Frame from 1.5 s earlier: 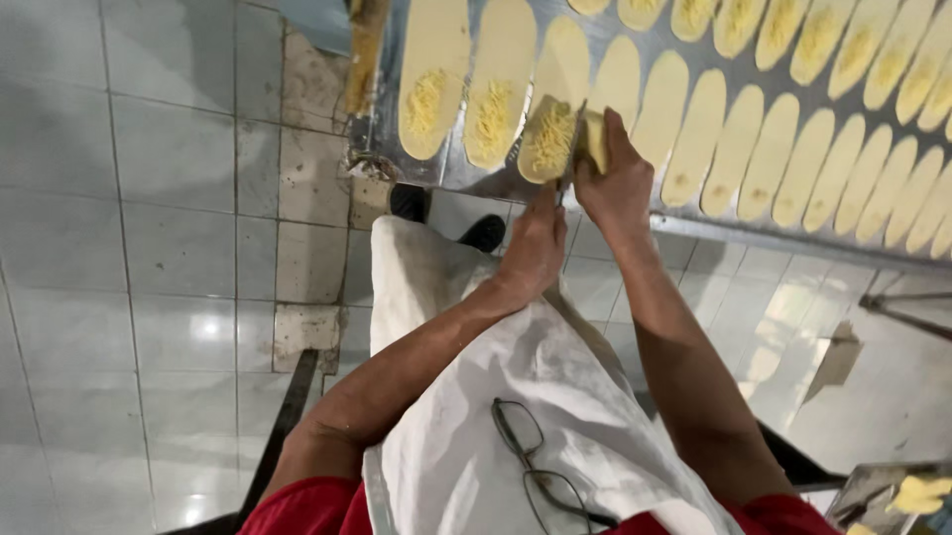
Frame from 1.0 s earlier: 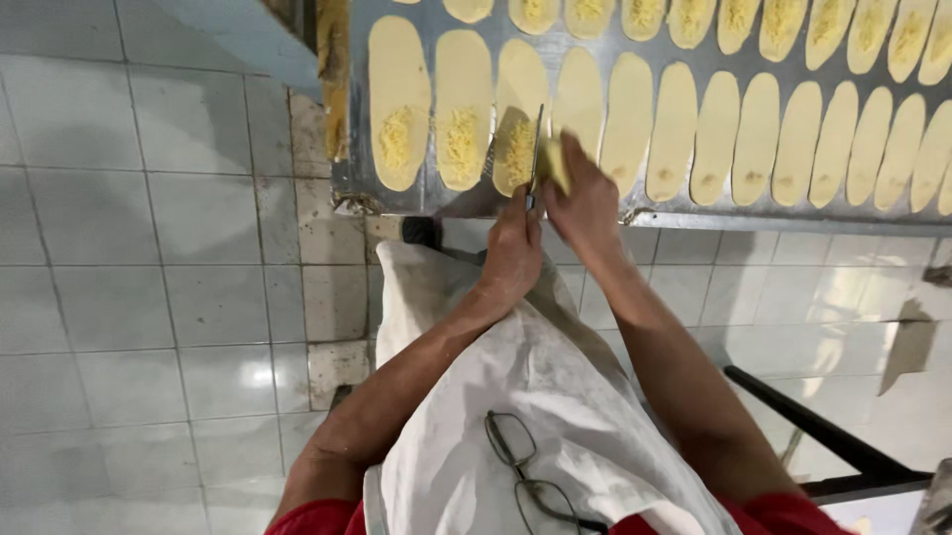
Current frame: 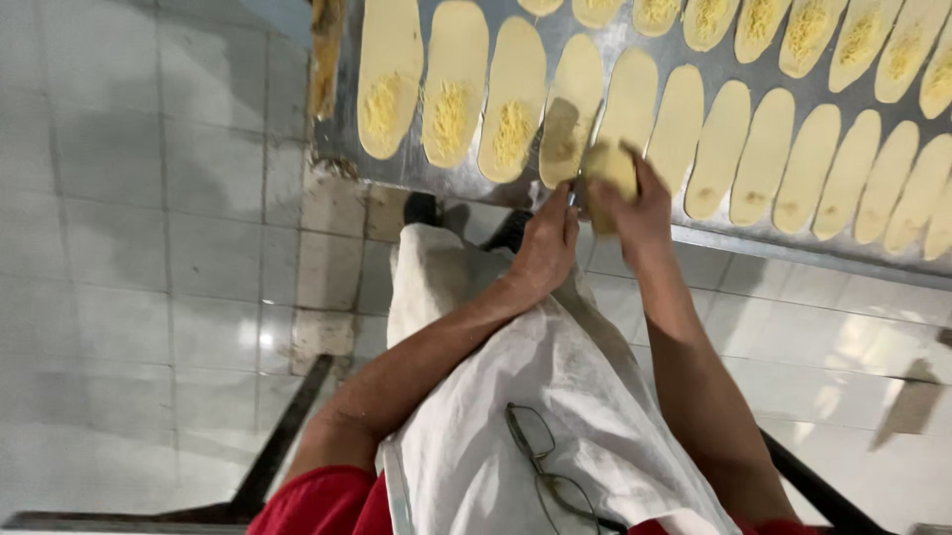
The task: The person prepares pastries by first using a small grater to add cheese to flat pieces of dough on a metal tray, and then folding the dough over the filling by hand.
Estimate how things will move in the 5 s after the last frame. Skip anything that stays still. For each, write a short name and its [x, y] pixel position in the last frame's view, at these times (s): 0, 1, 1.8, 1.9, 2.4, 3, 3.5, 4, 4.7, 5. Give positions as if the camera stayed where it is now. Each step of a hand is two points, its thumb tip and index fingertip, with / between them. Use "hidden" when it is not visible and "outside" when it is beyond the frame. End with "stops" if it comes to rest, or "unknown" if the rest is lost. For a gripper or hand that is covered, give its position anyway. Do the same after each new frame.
small metal hand grater: [586, 153] [597, 137] [595, 142] [585, 134] [604, 139] [645, 166] [647, 152] [651, 157] [634, 151] [640, 132]
yellow cheese block: [608, 181] [618, 165] [631, 155] [639, 165] [666, 181] [665, 180] [664, 196] [672, 176] [673, 172] [657, 163]
left hand: [572, 211]/[568, 179] [588, 204]/[581, 167] [582, 201]/[578, 169] [576, 200]/[567, 172] [585, 201]/[582, 169] [635, 219]/[627, 188] [640, 216]/[631, 186] [639, 217]/[632, 189] [626, 209]/[614, 184] [631, 195]/[615, 166]
right hand: [597, 189]/[619, 148] [609, 167]/[634, 123] [624, 159]/[650, 121] [626, 164]/[648, 134] [656, 199]/[677, 158] [654, 190]/[678, 150] [656, 190]/[677, 148] [658, 185]/[680, 144] [666, 175]/[689, 135] [667, 162]/[669, 128]

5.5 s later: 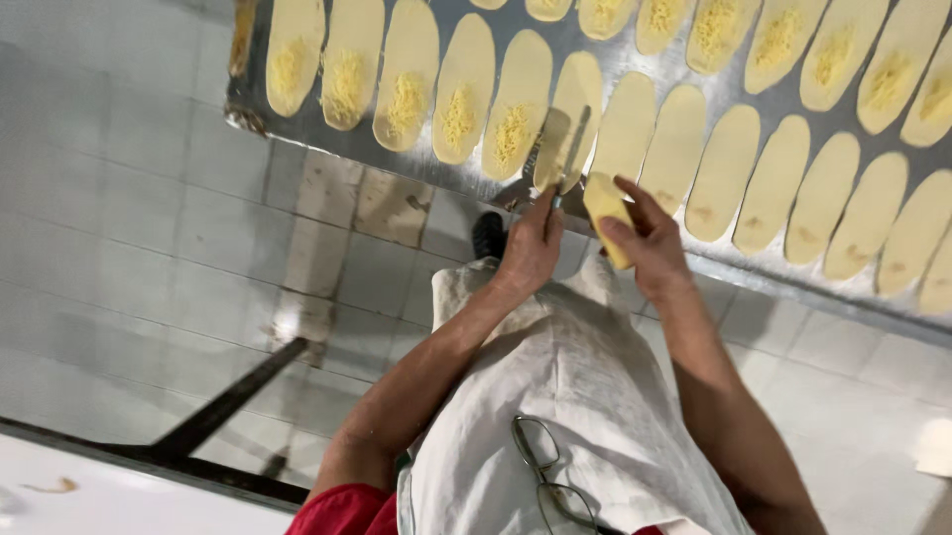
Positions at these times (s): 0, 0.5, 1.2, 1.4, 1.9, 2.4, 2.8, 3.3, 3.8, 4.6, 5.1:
small metal hand grater: [573, 152] [597, 156] [598, 153] [605, 158] [605, 157] [605, 136] [646, 193] [657, 177] [665, 173] [665, 177] [646, 156]
yellow cheese block: [608, 215] [615, 168] [616, 186] [620, 165] [626, 187] [683, 199] [669, 192] [678, 209] [680, 201] [687, 180] [681, 184]
left hand: [557, 218]/[553, 190] [585, 215]/[582, 191] [594, 208]/[591, 186] [594, 215]/[593, 193] [591, 210]/[586, 184] [585, 207]/[578, 181] [632, 247]/[627, 209] [650, 239]/[641, 207] [659, 243]/[647, 211] [651, 235]/[648, 206] [627, 215]/[621, 189]
right hand: [604, 221]/[621, 178] [606, 180]/[629, 147] [609, 189]/[634, 153] [606, 174]/[632, 138] [641, 178]/[649, 159] [724, 175]/[685, 159] [670, 190]/[680, 165] [674, 189]/[684, 167] [676, 182]/[692, 157] [690, 171]/[704, 150] [680, 186]/[711, 151]

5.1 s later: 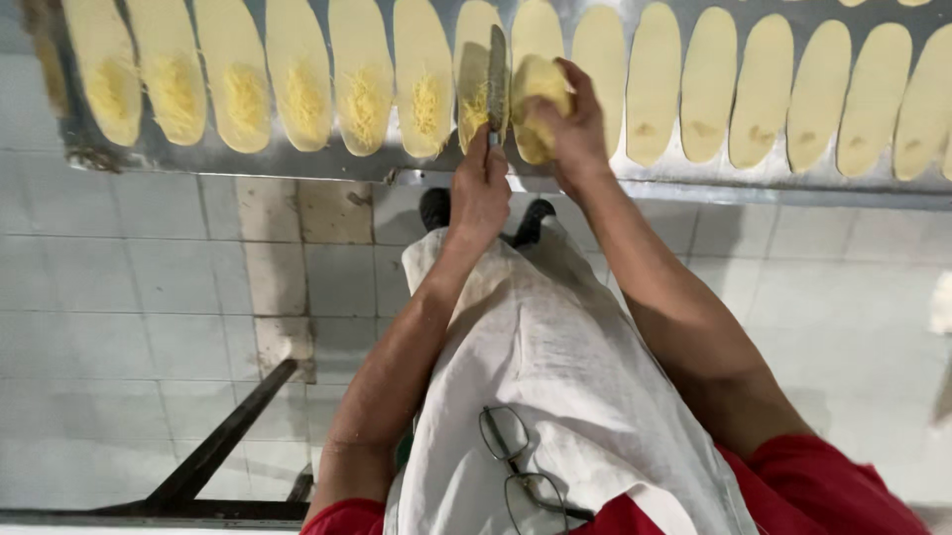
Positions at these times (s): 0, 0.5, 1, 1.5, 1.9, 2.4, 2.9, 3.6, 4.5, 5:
small metal hand grater: [495, 85] [551, 109] [567, 104] [572, 109] [573, 104] [570, 106] [576, 96] [621, 116] [636, 117] [617, 113]
yellow cheese block: [540, 104] [583, 147] [595, 115] [596, 102] [600, 117] [607, 119] [666, 138] [652, 109] [663, 111] [647, 120]
left hand: [495, 154]/[488, 128] [553, 180]/[543, 152] [574, 176]/[561, 147] [582, 175]/[566, 145] [583, 169]/[568, 142] [573, 163]/[557, 137] [578, 165]/[566, 138] [629, 172]/[613, 150] [640, 175]/[627, 151] [620, 170]/[604, 144]
right hand: [534, 106]/[562, 60] [568, 150]/[585, 102] [580, 120]/[599, 69] [593, 123]/[606, 73] [588, 125]/[605, 72] [614, 109]/[640, 76] [690, 135]/[663, 110] [647, 137]/[656, 88] [655, 134]/[663, 88] [640, 138]/[662, 81]

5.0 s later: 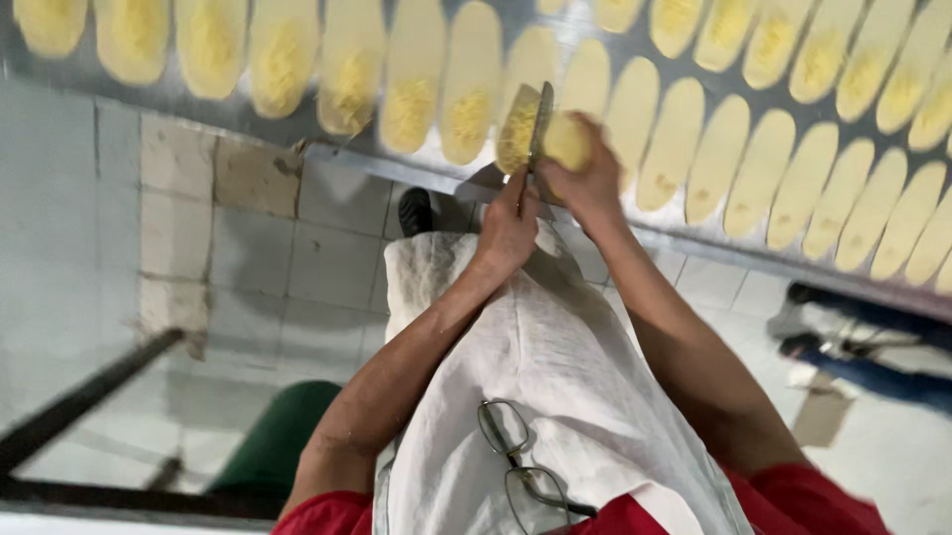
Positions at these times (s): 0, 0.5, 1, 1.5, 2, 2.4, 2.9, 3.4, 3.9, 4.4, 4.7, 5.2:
small metal hand grater: [538, 131] [520, 97] [592, 149] [597, 140] [609, 141] [611, 137] [600, 118] [637, 154] [654, 159] [654, 150] stops
yellow cheese block: [564, 144] [588, 127] [604, 174] [613, 170] [629, 149] [664, 141] [650, 143] [658, 204] [674, 153] [674, 176] [676, 175] [700, 154]
left hand: [532, 187]/[523, 158] [511, 162]/[515, 149] [582, 212]/[575, 182] [595, 202]/[589, 177] [604, 202]/[595, 174] [609, 197]/[602, 171] [593, 172]/[582, 147] [630, 210]/[619, 180] [649, 215]/[637, 184] [656, 207]/[643, 181] [655, 212]/[643, 183] [645, 208]/[635, 182]
right hand: [555, 160]/[582, 110] [616, 126]/[589, 100] [597, 184]/[620, 144] [608, 172]/[627, 129] [623, 164]/[643, 125] [656, 136]/[683, 102] [680, 134]/[649, 112] [662, 199]/[662, 170] [671, 160]/[674, 137] [672, 158]/[674, 136] [673, 160]/[675, 139] [691, 147]/[703, 121]

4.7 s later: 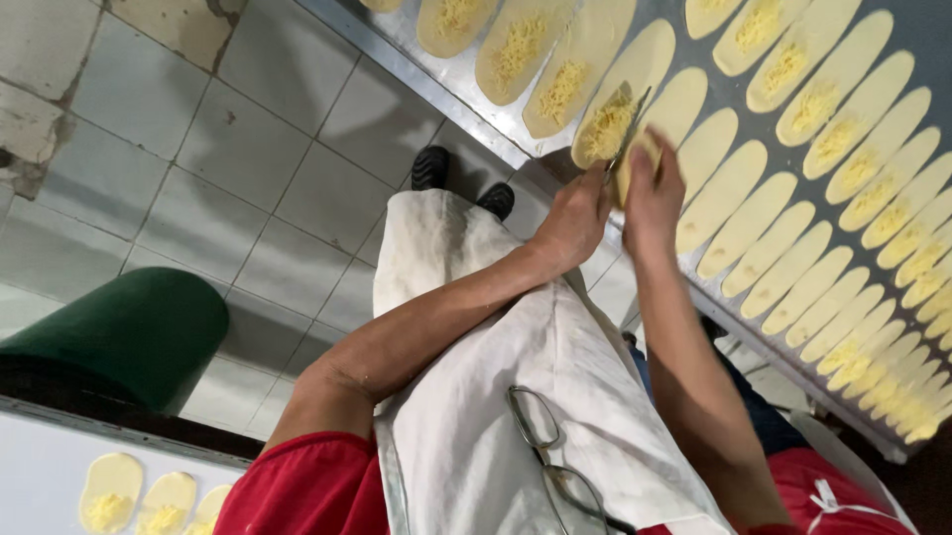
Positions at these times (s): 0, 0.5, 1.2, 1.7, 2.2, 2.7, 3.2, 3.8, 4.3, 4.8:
small metal hand grater: [628, 129] [622, 127] [625, 138] [641, 161] [655, 161] [654, 164] [653, 161] [672, 161] [668, 189] [683, 193]
yellow cheese block: [637, 165] [667, 152] [657, 196] [651, 188] [665, 186] [672, 172] [677, 183] [687, 219] [670, 222] [685, 220]
left hand: [604, 195]/[604, 160] [596, 186]/[596, 157] [598, 194]/[599, 163] [615, 214]/[617, 192] [625, 218]/[626, 188] [628, 215]/[632, 188] [623, 211]/[624, 182] [635, 211]/[635, 184] [644, 237]/[646, 213] [658, 244]/[659, 218]
right hand: [641, 146]/[650, 128] [663, 139]/[682, 120] [647, 202]/[676, 168] [647, 178]/[671, 147] [660, 182]/[685, 153] [662, 181]/[684, 151] [683, 177]/[711, 154] [667, 224]/[699, 193] [665, 214]/[684, 187] [686, 210]/[705, 185]

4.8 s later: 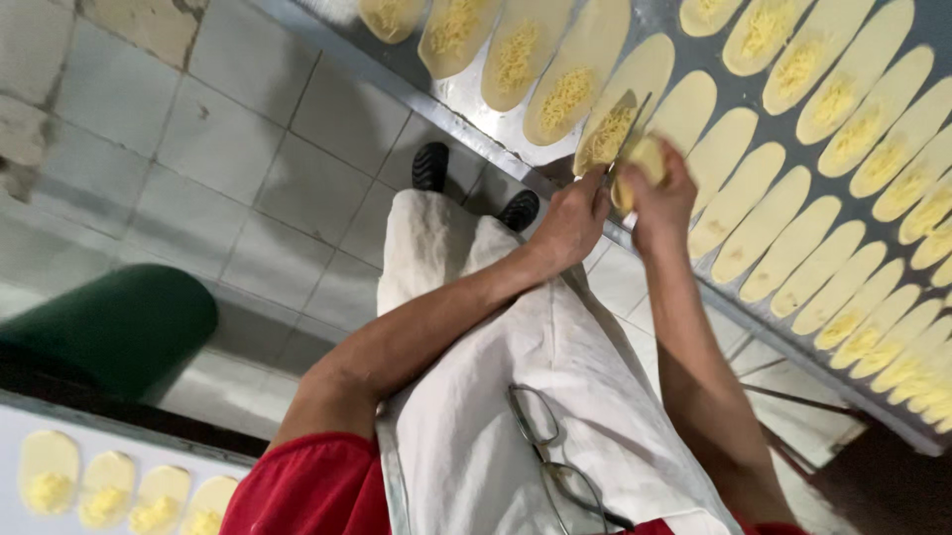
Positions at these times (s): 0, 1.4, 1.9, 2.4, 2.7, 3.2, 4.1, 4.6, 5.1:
small metal hand grater: [628, 135] [618, 132] [625, 119] [652, 170] [657, 173] [661, 179] [652, 169] [675, 170] [691, 203]
yellow cheese block: [640, 169] [636, 162] [683, 183] [654, 203] [659, 207] [674, 189] [674, 197] [717, 231] [693, 237]
left hand: [606, 195]/[606, 167] [590, 187]/[589, 160] [594, 177]/[594, 147] [627, 227]/[626, 198] [634, 226]/[633, 202] [636, 232]/[638, 204] [623, 223]/[621, 195] [645, 225]/[644, 198] [665, 255]/[666, 228]
right hand: [637, 157]/[660, 129] [638, 158]/[655, 136] [711, 179]/[685, 153] [657, 191]/[677, 165] [662, 193]/[684, 164] [672, 188]/[691, 165] [666, 189]/[692, 164] [748, 229]/[735, 197] [703, 222]/[715, 201]

